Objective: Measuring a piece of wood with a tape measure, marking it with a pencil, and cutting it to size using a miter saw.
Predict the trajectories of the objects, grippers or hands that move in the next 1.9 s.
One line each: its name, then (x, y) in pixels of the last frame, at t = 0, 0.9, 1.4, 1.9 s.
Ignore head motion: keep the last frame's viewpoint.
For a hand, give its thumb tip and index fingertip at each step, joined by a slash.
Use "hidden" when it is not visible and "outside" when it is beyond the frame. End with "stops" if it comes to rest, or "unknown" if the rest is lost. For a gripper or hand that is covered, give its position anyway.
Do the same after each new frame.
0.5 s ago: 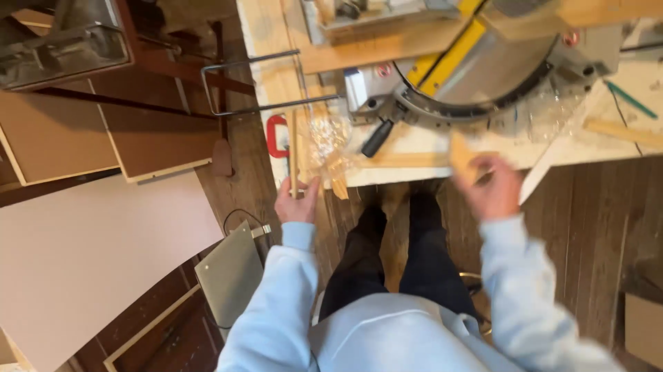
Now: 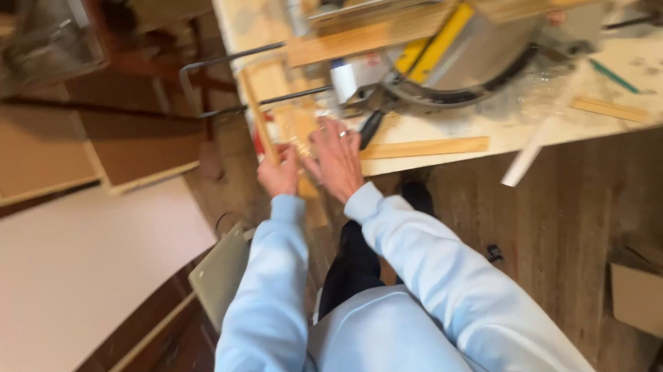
long thin wood strip: (271, 145) (311, 202) (423, 290) (496, 368)
small wood offcut: (301, 129) (332, 169) hidden hidden
clear plastic bag: (539, 91) (529, 230) (503, 359) outside
left hand: (295, 150)/(284, 149) (354, 204)/(345, 205) (442, 306)/(434, 305) outside
right hand: (305, 157)/(315, 142) (520, 226)/(528, 203) (510, 362)/(510, 358) outside

